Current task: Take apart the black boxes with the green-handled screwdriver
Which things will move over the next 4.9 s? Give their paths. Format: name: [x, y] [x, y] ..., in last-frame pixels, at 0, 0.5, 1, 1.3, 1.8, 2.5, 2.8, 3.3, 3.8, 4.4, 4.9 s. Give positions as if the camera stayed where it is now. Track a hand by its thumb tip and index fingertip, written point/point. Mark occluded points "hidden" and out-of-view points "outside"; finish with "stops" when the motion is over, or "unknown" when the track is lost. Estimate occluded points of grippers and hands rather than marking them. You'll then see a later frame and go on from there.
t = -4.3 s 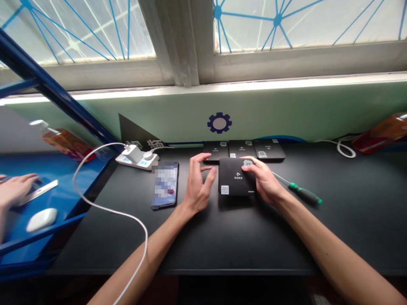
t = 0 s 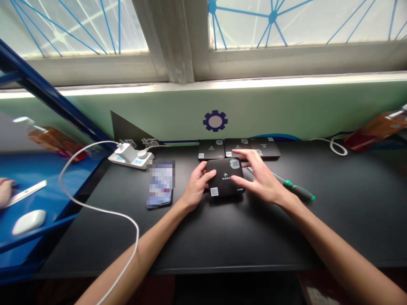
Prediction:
black square set-top box: [226, 177] [226, 179] [227, 179] [227, 181] [228, 181] [224, 184] [224, 184] [224, 185] [217, 180] stops
lime-green-handled screwdriver: [254, 175] [254, 175] [254, 175] [254, 175] [254, 175] [254, 175] [254, 175] [254, 175] [254, 175] [274, 183] [239, 166]
left hand: [218, 171]/[217, 166] [218, 172]/[217, 169] [219, 171]/[218, 164] [218, 171]/[218, 163] [204, 162]/[226, 167] [212, 167]/[228, 164] [207, 163]/[226, 161] [206, 164]/[233, 179] [197, 159]/[232, 168] [193, 158]/[229, 165] [193, 159]/[224, 163]
right hand: [232, 177]/[233, 153] [227, 198]/[223, 159] [229, 198]/[228, 159] [228, 199]/[228, 161] [226, 202]/[237, 158] [224, 205]/[231, 163] [223, 205]/[232, 163] [223, 207]/[232, 164] [253, 180]/[253, 173] [275, 188]/[273, 183] [229, 167]/[229, 166]

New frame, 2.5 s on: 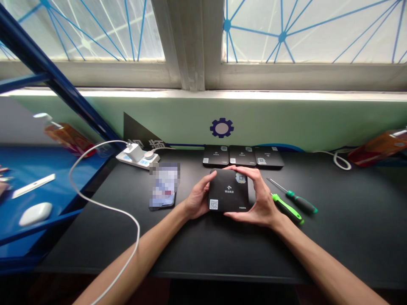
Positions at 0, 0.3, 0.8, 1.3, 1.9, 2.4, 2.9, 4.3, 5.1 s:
black square set-top box: [228, 190] [228, 190] [229, 191] [222, 185] [218, 185] [219, 184] [224, 183] [224, 195] [230, 186]
lime-green-handled screwdriver: [279, 200] [279, 200] [279, 200] [279, 200] [278, 193] [244, 173] [251, 173] [247, 181] [258, 175]
left hand: [218, 172]/[233, 170] [214, 168]/[231, 167] [212, 168]/[237, 185] [203, 163]/[237, 175] [200, 162]/[235, 171] [200, 163]/[230, 169] [203, 161]/[226, 160] [208, 165]/[233, 169] [206, 163]/[228, 164]
right hand: [227, 211]/[238, 170] [227, 211]/[238, 170] [227, 213]/[238, 171] [257, 188]/[257, 180] [279, 197]/[277, 192] [235, 174]/[234, 172] [238, 174]/[241, 175] [235, 180]/[240, 190] [243, 173]/[244, 182]

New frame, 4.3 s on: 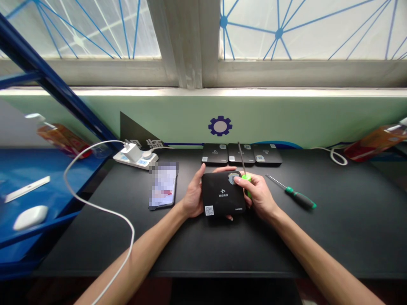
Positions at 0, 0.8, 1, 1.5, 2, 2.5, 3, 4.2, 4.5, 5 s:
black square set-top box: [223, 193] [230, 184] [230, 184] [231, 184] [229, 188] [230, 190] [230, 190] [223, 199] [226, 192] [230, 186]
lime-green-handled screwdriver: [246, 179] [258, 172] [258, 171] [260, 172] [256, 174] [253, 175] [253, 174] [245, 177] [249, 174] [252, 173]
left hand: [207, 163]/[232, 167] [205, 161]/[227, 162] [200, 158]/[221, 156] [209, 163]/[207, 168] [237, 211]/[231, 166] [237, 219]/[239, 170] [236, 213]/[237, 167] [209, 166]/[230, 169] [207, 162]/[225, 163] [235, 213]/[230, 162]
right hand: [234, 178]/[239, 188] [242, 171]/[244, 180] [243, 171]/[245, 180] [245, 171]/[247, 179] [240, 175]/[244, 183] [237, 177]/[242, 184] [237, 177]/[242, 184] [233, 181]/[240, 194] [237, 177]/[245, 192] [241, 173]/[248, 187]

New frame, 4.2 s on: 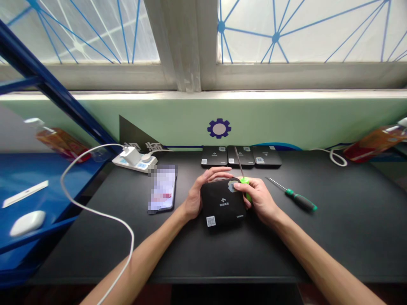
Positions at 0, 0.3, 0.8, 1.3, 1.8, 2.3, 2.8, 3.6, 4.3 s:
black square set-top box: [223, 202] [226, 195] [230, 189] [231, 189] [228, 191] [228, 193] [227, 193] [218, 184] [230, 198]
lime-green-handled screwdriver: [245, 180] [248, 177] [251, 175] [252, 175] [251, 176] [250, 176] [249, 177] [255, 172] [261, 160]
left hand: [208, 169]/[229, 171] [207, 165]/[224, 166] [235, 217]/[229, 165] [227, 209]/[231, 167] [206, 173]/[202, 190] [225, 194]/[222, 174] [230, 209]/[239, 175] [218, 193]/[218, 164] [233, 221]/[237, 173]
right hand: [233, 184]/[240, 197] [237, 180]/[245, 195] [241, 175]/[248, 189] [241, 175]/[247, 187] [240, 177]/[249, 192] [237, 178]/[246, 191] [237, 179]/[241, 185] [250, 171]/[239, 175] [259, 165]/[261, 161]

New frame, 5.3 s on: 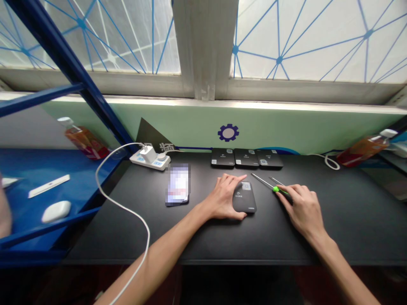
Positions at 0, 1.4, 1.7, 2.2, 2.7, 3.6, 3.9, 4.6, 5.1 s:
black square set-top box: [241, 197] [240, 194] [240, 194] [240, 194] [240, 194] [245, 183] [245, 180] [245, 183] [242, 190]
left hand: [245, 218]/[248, 177] [235, 178]/[233, 169] [224, 169]/[225, 184] [228, 171]/[231, 171] [240, 184]/[237, 172] [240, 197]/[249, 165] [240, 192]/[246, 182] [242, 196]/[246, 179] [241, 206]/[243, 181]

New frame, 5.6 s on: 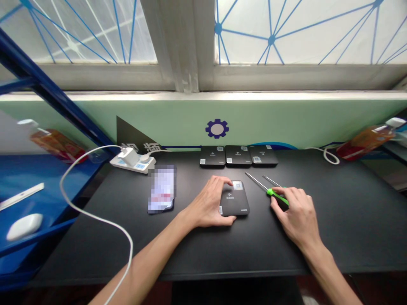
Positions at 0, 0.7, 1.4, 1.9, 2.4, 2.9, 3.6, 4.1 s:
black square set-top box: [233, 197] [230, 199] [242, 198] [233, 203] [231, 206] stops
lime-green-handled screwdriver: [271, 192] [271, 193] [271, 193] [272, 193] [273, 191] [284, 184] [264, 170] [254, 168]
left hand: [232, 218]/[234, 190] [217, 178]/[213, 183] [243, 220]/[245, 169] [235, 226]/[234, 174] [226, 230]/[231, 178] [233, 176]/[229, 166] [242, 225]/[241, 196] [242, 231]/[241, 196]
right hand: [275, 198]/[274, 193] [276, 195]/[275, 191] [274, 197]/[274, 192] [274, 198]/[274, 192] [277, 198]/[274, 190] [283, 187]/[292, 183] [284, 137]/[272, 156] [262, 149]/[255, 164]

